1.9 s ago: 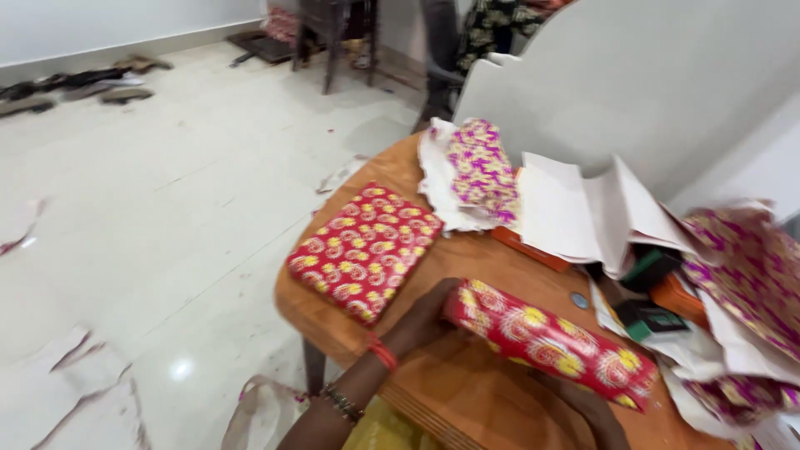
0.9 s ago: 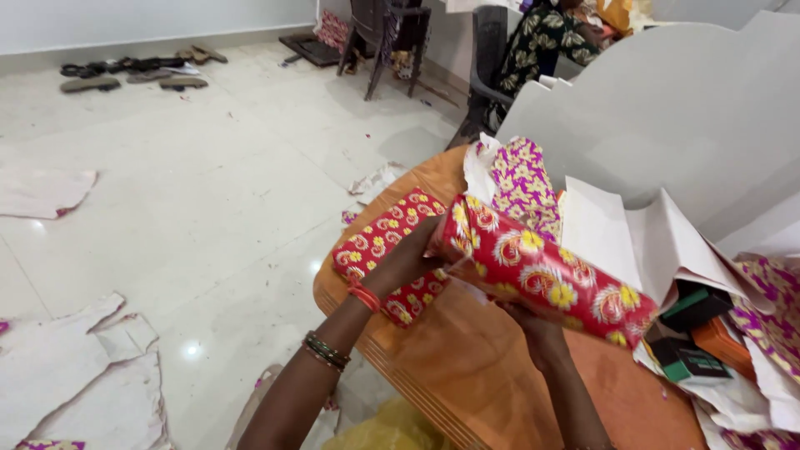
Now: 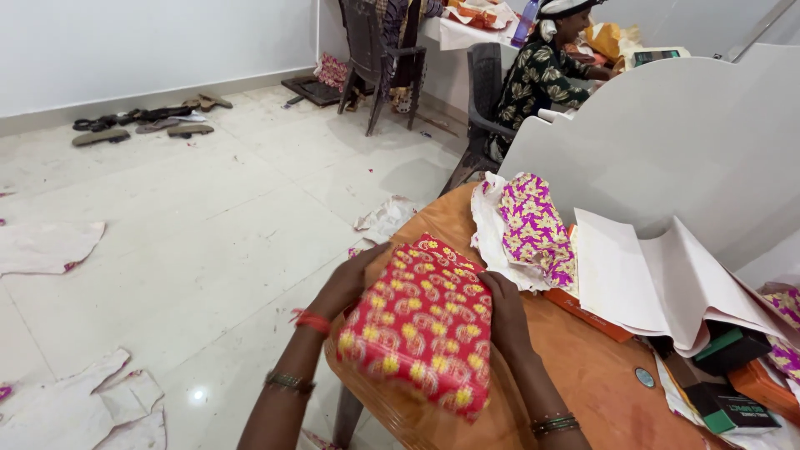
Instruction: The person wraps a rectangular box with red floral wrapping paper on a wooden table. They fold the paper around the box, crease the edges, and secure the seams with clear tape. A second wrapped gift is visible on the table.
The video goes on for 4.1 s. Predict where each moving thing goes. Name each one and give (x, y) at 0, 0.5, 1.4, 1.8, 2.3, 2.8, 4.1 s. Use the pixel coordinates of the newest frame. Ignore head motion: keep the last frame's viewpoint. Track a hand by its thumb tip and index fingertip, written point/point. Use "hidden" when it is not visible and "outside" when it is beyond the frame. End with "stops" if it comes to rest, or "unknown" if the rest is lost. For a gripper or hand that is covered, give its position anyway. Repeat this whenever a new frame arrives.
box in red floral wrapping paper: (421, 323) (413, 314) (423, 299) (429, 295) stops
left hand: (371, 256)/(382, 242) (409, 398)/(395, 343) (427, 376)/(389, 312) (425, 374)/(380, 307) (388, 356)/(353, 296) (385, 344)/(358, 293) (364, 323)/(357, 294)
right hand: (477, 302)/(482, 273) (483, 299)/(485, 267) (472, 251)/(476, 248) (476, 248)/(478, 250) (501, 254)/(500, 252) (500, 270)/(504, 257) (429, 377)/(452, 330)

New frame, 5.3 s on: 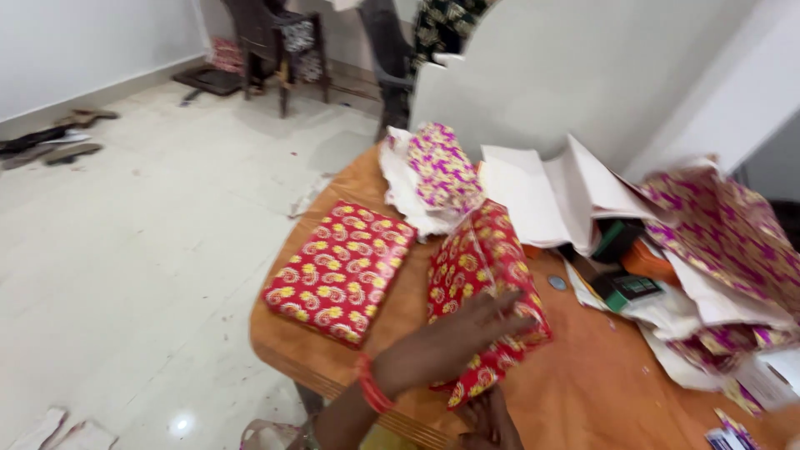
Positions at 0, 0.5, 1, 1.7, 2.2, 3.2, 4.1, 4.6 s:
box in red floral wrapping paper: (485, 297) (488, 339) (484, 333) stops
left hand: (477, 349)/(532, 324) (462, 381)/(498, 368) (428, 440)/(443, 409) (439, 404)/(438, 392) (442, 394)/(433, 390) (440, 427)/(451, 396) (453, 425)/(466, 392) (483, 433)/(481, 400)
right hand: (461, 415)/(472, 370) outside outside/(498, 439) (514, 424)/(520, 414) (500, 413)/(516, 414) outside/(490, 411) (510, 439)/(499, 403) (505, 426)/(499, 404)

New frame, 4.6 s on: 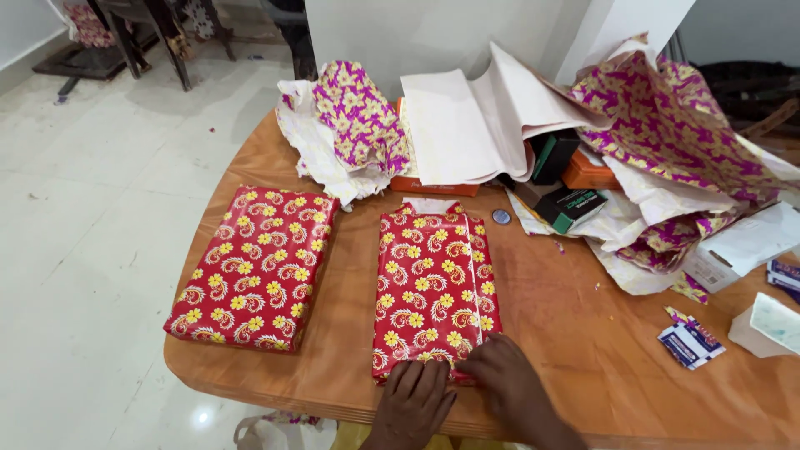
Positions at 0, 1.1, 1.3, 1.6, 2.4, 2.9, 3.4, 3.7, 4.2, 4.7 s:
box in red floral wrapping paper: (435, 291) (458, 340) (452, 332) (468, 309) (463, 289) stops
left hand: (454, 394)/(444, 365) (365, 347)/(357, 314) (369, 297)/(371, 266) (421, 227)/(431, 215) (464, 444)/(468, 372) (446, 427)/(442, 384) (443, 423)/(448, 392) (439, 425)/(447, 394) (440, 421)/(446, 390) (444, 414)/(448, 387)
right hand: (472, 383)/(461, 365) (564, 339)/(556, 320) (556, 391)/(547, 356) (474, 439)/(478, 389) (532, 424)/(510, 392) (491, 413)/(475, 391) (494, 428)/(478, 407) (471, 438)/(469, 418) (529, 430)/(525, 383) (516, 424)/(509, 380)

